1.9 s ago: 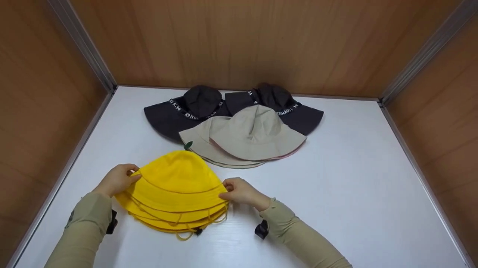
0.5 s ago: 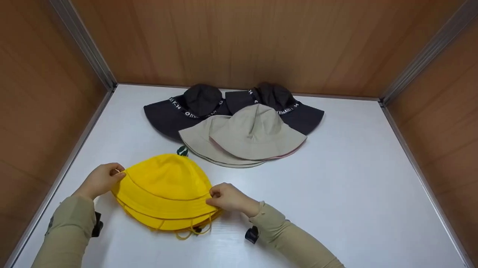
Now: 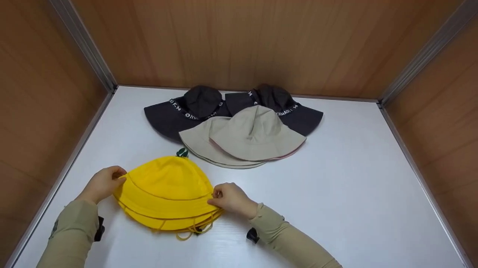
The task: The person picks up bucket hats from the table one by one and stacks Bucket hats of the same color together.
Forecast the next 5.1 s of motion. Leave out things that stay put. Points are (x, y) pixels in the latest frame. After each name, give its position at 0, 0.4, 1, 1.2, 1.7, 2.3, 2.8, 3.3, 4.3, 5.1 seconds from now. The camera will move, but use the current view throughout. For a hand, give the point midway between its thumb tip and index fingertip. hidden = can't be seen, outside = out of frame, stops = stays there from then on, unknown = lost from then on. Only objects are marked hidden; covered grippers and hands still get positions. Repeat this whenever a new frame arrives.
beige bucket hat with pink lining: (258, 135) (258, 135) (258, 135) (258, 135) (258, 135) (258, 135) (258, 135) (258, 135) (260, 132) (292, 141)
left hand: (123, 178) (122, 172) (184, 175) (205, 179) (233, 187) (248, 197) (250, 196) (250, 196) (250, 197) (243, 187)
right hand: (208, 202) (213, 198) (246, 192) (262, 190) (287, 185) (284, 183) (293, 153) (301, 139) (283, 138) (309, 136)

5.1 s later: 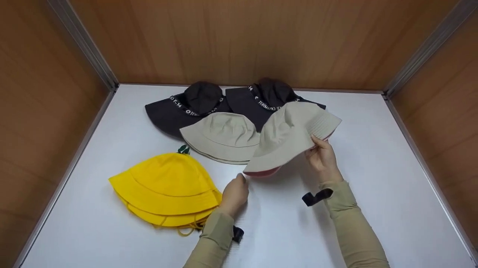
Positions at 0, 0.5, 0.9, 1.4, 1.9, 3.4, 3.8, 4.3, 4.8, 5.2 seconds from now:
beige bucket hat with pink lining: (291, 136) (294, 149) (293, 156) (291, 165) (280, 168) (292, 186) (291, 191) (291, 193) stops
left hand: (244, 182) (253, 168) (261, 172) (258, 163) (263, 162) (254, 172) (251, 178) (247, 181) stops
right hand: (310, 130) (315, 137) (320, 144) (322, 159) (322, 169) (322, 181) (322, 186) (320, 192) stops

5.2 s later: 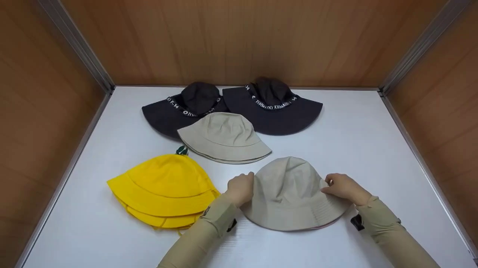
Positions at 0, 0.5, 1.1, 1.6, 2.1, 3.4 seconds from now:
left hand: (247, 182) (247, 187) (206, 192) stops
right hand: (321, 190) (319, 181) (311, 191) (307, 187) (283, 151) unknown

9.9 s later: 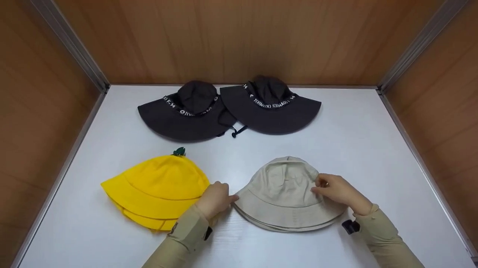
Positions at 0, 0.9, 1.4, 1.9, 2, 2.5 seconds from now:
right hand: (312, 188) (306, 124) (296, 126) (293, 123) (293, 123) unknown

